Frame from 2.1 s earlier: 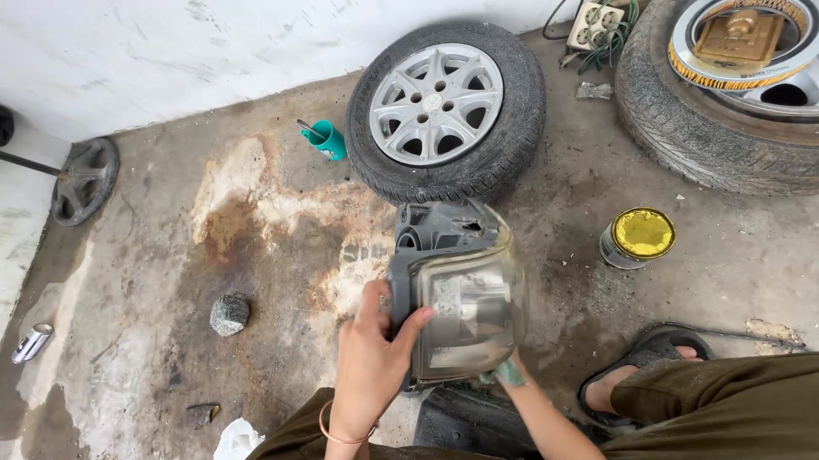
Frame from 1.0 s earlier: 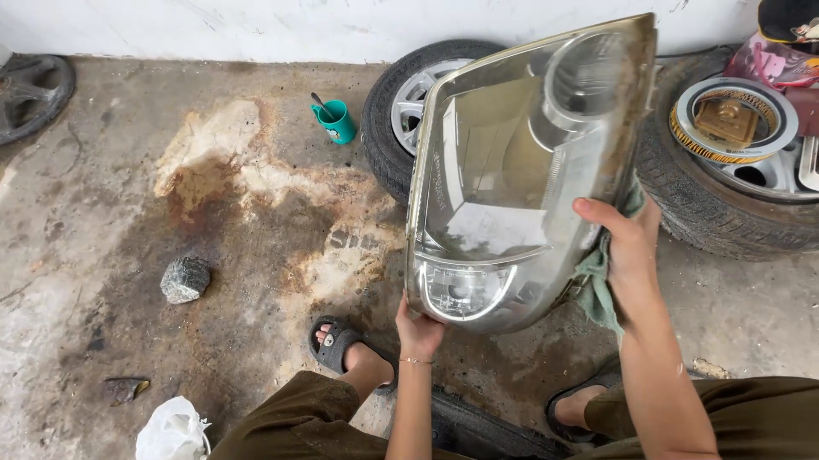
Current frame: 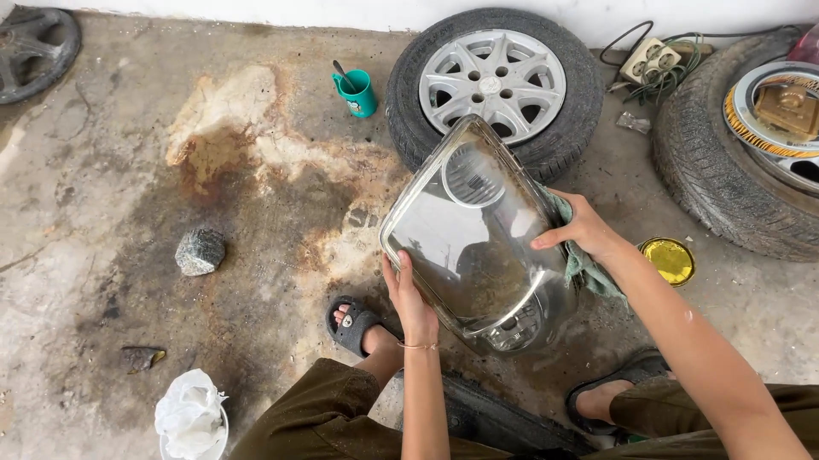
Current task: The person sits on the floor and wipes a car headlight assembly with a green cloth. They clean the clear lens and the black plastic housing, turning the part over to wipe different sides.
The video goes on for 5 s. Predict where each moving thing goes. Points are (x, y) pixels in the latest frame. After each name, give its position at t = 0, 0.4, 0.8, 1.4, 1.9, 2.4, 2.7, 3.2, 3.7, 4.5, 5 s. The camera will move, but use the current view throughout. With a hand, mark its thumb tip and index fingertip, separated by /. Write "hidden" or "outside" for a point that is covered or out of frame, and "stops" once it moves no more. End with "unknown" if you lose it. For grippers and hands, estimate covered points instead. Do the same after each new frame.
car headlight assembly: (476, 236) (485, 236) (489, 237) (508, 250) (525, 257) (527, 258) (524, 247) (526, 249) (530, 245) (499, 239) (491, 246)
green cloth: (578, 256) (582, 248) (585, 246) (593, 243) (578, 193) (597, 208) (527, 333) (539, 335) (556, 328) (565, 182) (523, 155)
left hand: (400, 249)/(382, 253) (417, 252)/(393, 259) (383, 270)/(389, 287) (474, 175)/(470, 184) (509, 184)/(496, 186) (504, 192)/(496, 189) (484, 188)/(482, 190) (489, 188)/(486, 192) (504, 179)/(500, 189) (498, 161)/(485, 169) (477, 158)/(471, 169)
right hand: (527, 252)/(520, 200) (545, 248)/(529, 205) (566, 241)/(547, 203) (567, 258)/(528, 209) (549, 181)/(541, 146) (557, 200)/(556, 165) (486, 347)/(471, 333) (511, 347)/(506, 328) (529, 339)/(556, 330) (532, 175)/(541, 144) (496, 162)/(490, 129)

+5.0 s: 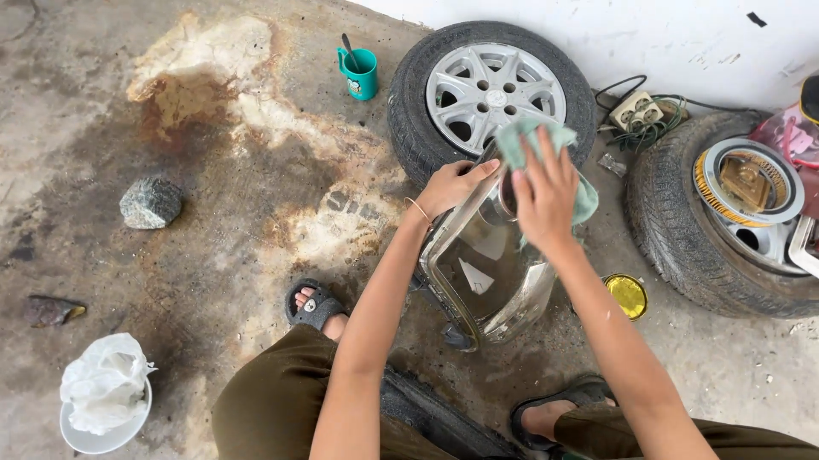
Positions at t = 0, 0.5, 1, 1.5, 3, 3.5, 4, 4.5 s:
car headlight assembly: (491, 253) (483, 251) (482, 237) (488, 239) (509, 242) (504, 246) (515, 252) (514, 251)
green cloth: (548, 169) (489, 234) (480, 260) (486, 281) (550, 163) (572, 297) (577, 309) (519, 336)
left hand: (495, 163)/(481, 173) (477, 151)/(476, 173) (480, 149)/(466, 181) (488, 154)/(490, 147) (487, 156)/(488, 146) (495, 160)/(494, 150) (517, 166)/(513, 153) (520, 165)/(505, 149)
right hand: (520, 170)/(520, 136) (455, 262)/(441, 237) (439, 292)/(426, 273) (445, 312)/(427, 296) (527, 167)/(542, 131) (569, 290)/(577, 283) (571, 305)/(582, 297) (483, 343)/(492, 329)

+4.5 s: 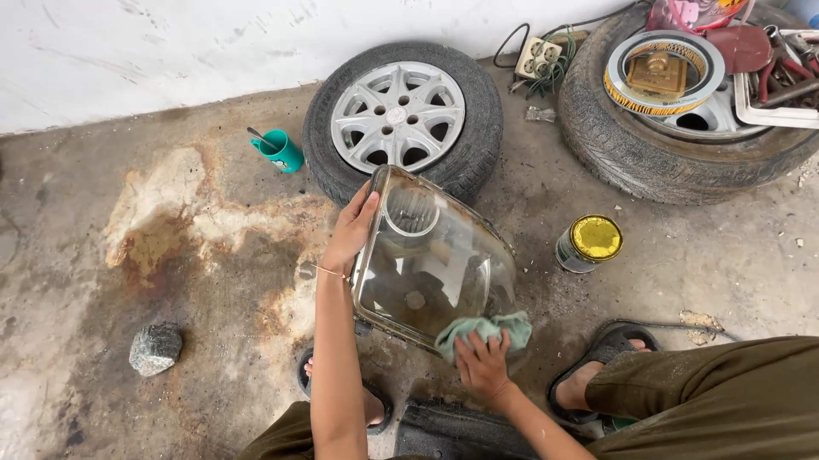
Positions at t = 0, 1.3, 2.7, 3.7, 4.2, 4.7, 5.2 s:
car headlight assembly: (430, 262) (440, 275) (451, 279) (442, 286) (421, 277) (422, 272) (428, 268)
green cloth: (484, 332) (544, 258) (445, 175) (430, 270) (390, 372) (395, 337) (477, 354)
left hand: (376, 194)/(372, 180) (388, 198)/(389, 184) (411, 205)/(415, 189) (417, 211)/(422, 191) (397, 212)/(405, 189) (393, 211)/(399, 187) (378, 208)/(386, 186)
right hand: (455, 354)/(456, 337) (518, 252)/(514, 226) (440, 161)/(421, 146) (398, 333)/(382, 336) (379, 396)/(345, 380) (374, 352)/(356, 344) (467, 382)/(431, 390)

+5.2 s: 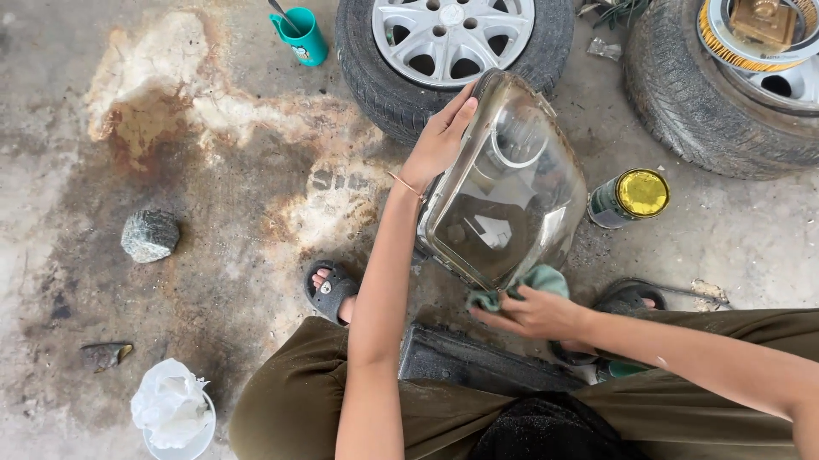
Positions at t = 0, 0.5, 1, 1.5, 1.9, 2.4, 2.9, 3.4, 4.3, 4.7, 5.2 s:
car headlight assembly: (503, 185) (496, 182) (504, 183) (496, 187) (501, 184) (496, 187) (492, 185) (493, 185) (495, 189) (487, 180) (479, 185)
green cloth: (527, 285) (526, 291) (520, 275) (512, 311) (523, 288) (525, 315) (507, 306) (524, 315) (481, 191) (495, 277) (511, 303)
left hand: (473, 102)/(475, 80) (477, 105)/(467, 77) (488, 110)/(480, 79) (479, 109)/(472, 78) (488, 111)/(480, 81) (474, 107)/(467, 80) (459, 111)/(451, 82) (465, 111)/(456, 85) (477, 113)/(470, 86) (461, 115)/(458, 86) (441, 112)/(434, 90)
right hand: (509, 310)/(474, 313) (491, 315)/(455, 309) (500, 320)/(466, 318) (508, 337)/(472, 343) (494, 315)/(475, 312) (505, 342)/(486, 336) (504, 322)/(487, 311) (499, 337)/(501, 322) (474, 210)/(473, 181) (484, 280)/(463, 302) (509, 328)/(481, 329)

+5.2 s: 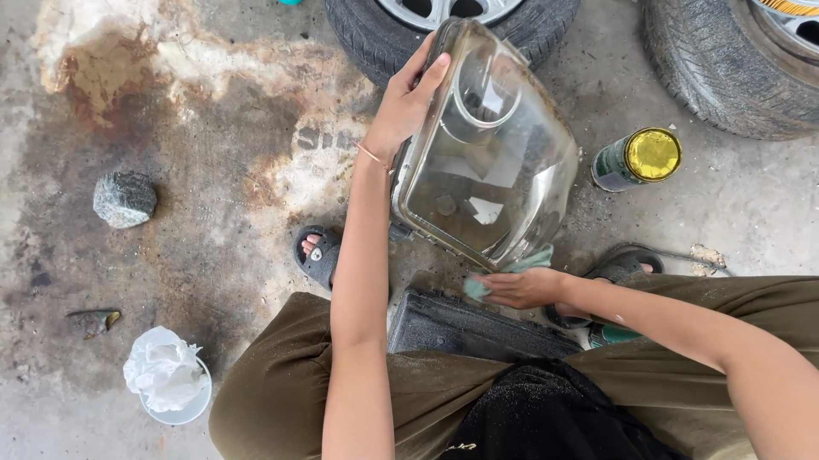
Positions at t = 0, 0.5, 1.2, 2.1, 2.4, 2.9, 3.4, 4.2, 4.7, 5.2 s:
car headlight assembly: (484, 147) (512, 149) (509, 150) (527, 154) (520, 159) (531, 163) (521, 161) (509, 164) (505, 152) (516, 141)
green cloth: (512, 272) (535, 270) (520, 281) (524, 287) (524, 290) (518, 291) (510, 291) (562, 193) (535, 150) (494, 232)
left hand: (444, 60)/(436, 31) (495, 62)/(485, 25) (481, 55)/(468, 22) (511, 64)/(494, 23) (500, 67)/(493, 29) (519, 71)/(511, 30) (501, 65)/(504, 32) (501, 65)/(492, 30) (461, 49)/(456, 26) (456, 49)/(462, 28)
right hand: (508, 298)/(480, 298) (514, 297)/(511, 285) (522, 306)/(507, 293) (510, 307)/(512, 291) (514, 315)/(520, 301) (512, 315)/(513, 297) (499, 316)/(498, 295) (595, 117)/(581, 110) (505, 130)/(523, 77) (465, 274)/(458, 257)

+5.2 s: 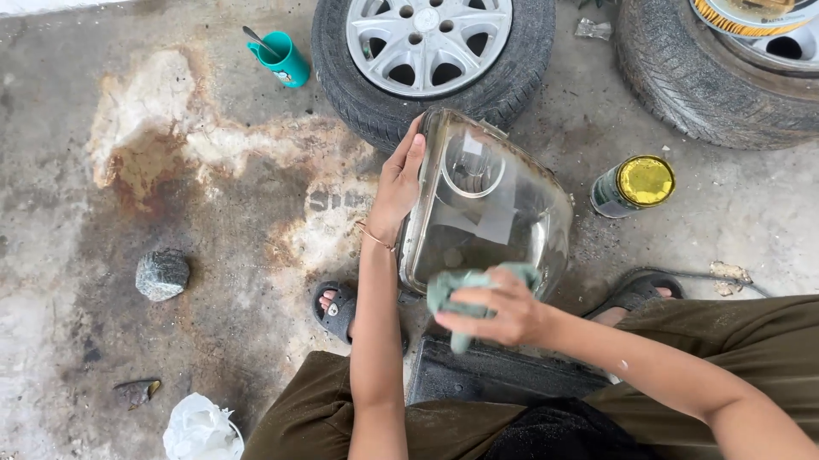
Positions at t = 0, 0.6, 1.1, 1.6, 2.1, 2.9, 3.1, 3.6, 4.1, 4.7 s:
car headlight assembly: (481, 208) (485, 213) (511, 206) (489, 209) (495, 224) (508, 244) (512, 230) (509, 227) (511, 222) (503, 240)
green cloth: (473, 291) (566, 234) (495, 215) (553, 278) (511, 176) (537, 177) (511, 259) (501, 282) (498, 268) (527, 189)
left hand: (418, 138)/(423, 117) (418, 138)/(419, 117) (429, 131)/(429, 109) (416, 136)/(416, 117) (413, 137)/(425, 116) (423, 145)/(496, 126) (420, 137)/(493, 118) (407, 138)/(488, 127) stops
right hand: (452, 332)/(442, 318) (562, 202)/(575, 169) (432, 214)/(441, 164) (578, 239)/(601, 226) (459, 158)/(470, 100) (503, 139)/(512, 137) (458, 268)/(475, 265) (446, 330)/(449, 325) (443, 285)/(453, 286) (481, 145)/(499, 152)

